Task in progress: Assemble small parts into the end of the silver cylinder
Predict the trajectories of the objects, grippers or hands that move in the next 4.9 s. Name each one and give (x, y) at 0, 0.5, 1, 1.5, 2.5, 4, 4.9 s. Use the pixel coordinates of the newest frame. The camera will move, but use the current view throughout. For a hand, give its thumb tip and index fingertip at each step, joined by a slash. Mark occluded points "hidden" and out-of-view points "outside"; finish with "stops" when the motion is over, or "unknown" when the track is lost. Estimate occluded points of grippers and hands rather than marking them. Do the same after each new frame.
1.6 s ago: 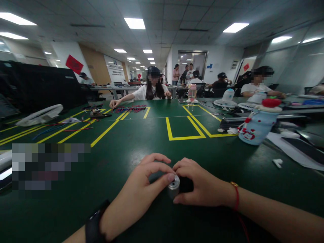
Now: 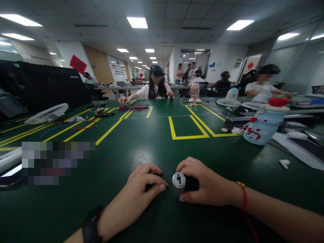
small metal nut: (166, 187) (164, 189) (164, 189) (179, 176) stops
left hand: (163, 185)/(169, 187) (162, 193)/(166, 187) (163, 197)/(165, 183) (174, 174)/(184, 173) (166, 211)/(167, 171) (158, 206)/(165, 174) (170, 179)/(181, 173)

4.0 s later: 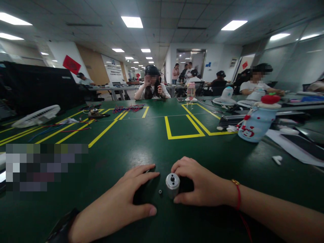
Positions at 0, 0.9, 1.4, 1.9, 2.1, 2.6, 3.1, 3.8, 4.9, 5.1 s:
small metal nut: (160, 192) (160, 192) (160, 192) (160, 192) (173, 177) (166, 184) (159, 191) (159, 188) (172, 178) (172, 178)
left hand: (152, 208)/(159, 175) (164, 180)/(175, 173) (158, 213)/(161, 170) (169, 186)/(172, 168) (171, 174)/(177, 175) (158, 192)/(165, 190) (151, 210)/(157, 173) (155, 185)/(160, 185) (153, 206)/(158, 172) (152, 216)/(158, 175)

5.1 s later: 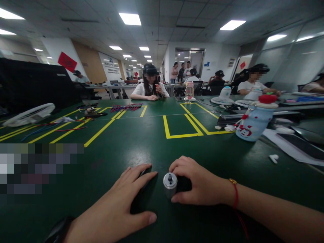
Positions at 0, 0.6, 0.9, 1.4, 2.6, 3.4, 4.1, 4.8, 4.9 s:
small metal nut: (170, 178) (169, 171) (158, 189) (157, 190) (170, 178) (171, 177) (167, 175) (157, 192) (157, 192)
left hand: (150, 216)/(156, 175) (165, 172)/(171, 172) (155, 187)/(163, 184) (151, 203)/(154, 171) (162, 177)/(176, 174) (132, 180)/(144, 167) (162, 174)/(170, 177) (134, 172)/(141, 162) (126, 171)/(132, 158)

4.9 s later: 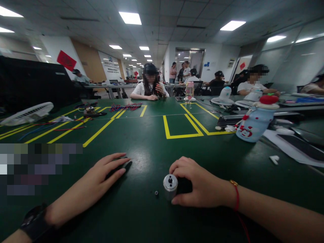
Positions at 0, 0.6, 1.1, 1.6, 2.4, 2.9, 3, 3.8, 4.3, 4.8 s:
small metal nut: (156, 194) (156, 194) (162, 173) (170, 181) (171, 180) (171, 179) (172, 177) (162, 187) (156, 192) (156, 192)
left hand: (125, 172)/(132, 159) (137, 184)/(144, 173) (157, 176)/(165, 176) (165, 180)/(175, 177) (127, 170)/(133, 157) (168, 178)/(175, 179) (170, 175)/(176, 181) (155, 185)/(161, 188) (132, 166)/(137, 157) (122, 166)/(126, 154)

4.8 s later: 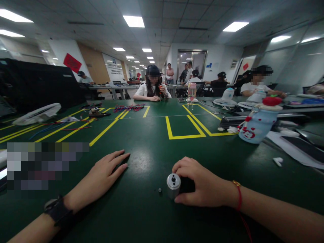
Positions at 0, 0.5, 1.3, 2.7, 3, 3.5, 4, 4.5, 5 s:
small metal nut: (160, 190) (160, 190) (176, 176) (175, 179) (174, 179) (164, 177) (161, 189) stops
left hand: (126, 165)/(130, 154) (142, 178)/(146, 165) (172, 174)/(179, 176) (156, 171)/(161, 165) (173, 181)/(179, 179) (161, 177)/(166, 179) (158, 189)/(165, 190) (124, 161)/(127, 153) (140, 174)/(146, 166)

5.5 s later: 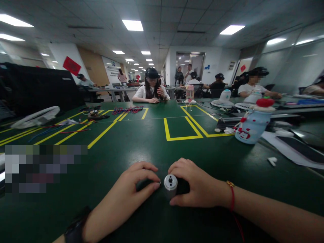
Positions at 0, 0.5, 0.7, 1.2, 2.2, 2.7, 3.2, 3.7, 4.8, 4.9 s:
small metal nut: (160, 183) (171, 178) (171, 179) (171, 179) (171, 180) (158, 190) (158, 191) (158, 191) (168, 176) (171, 177)
left hand: (156, 182)/(161, 184) (167, 177)/(174, 180) (161, 174)/(168, 170) (131, 167)/(135, 155) (166, 181)/(175, 178) (156, 189)/(162, 189) (144, 173)/(149, 166) (126, 162)/(130, 153) (163, 177)/(167, 178) (165, 176)/(170, 178)

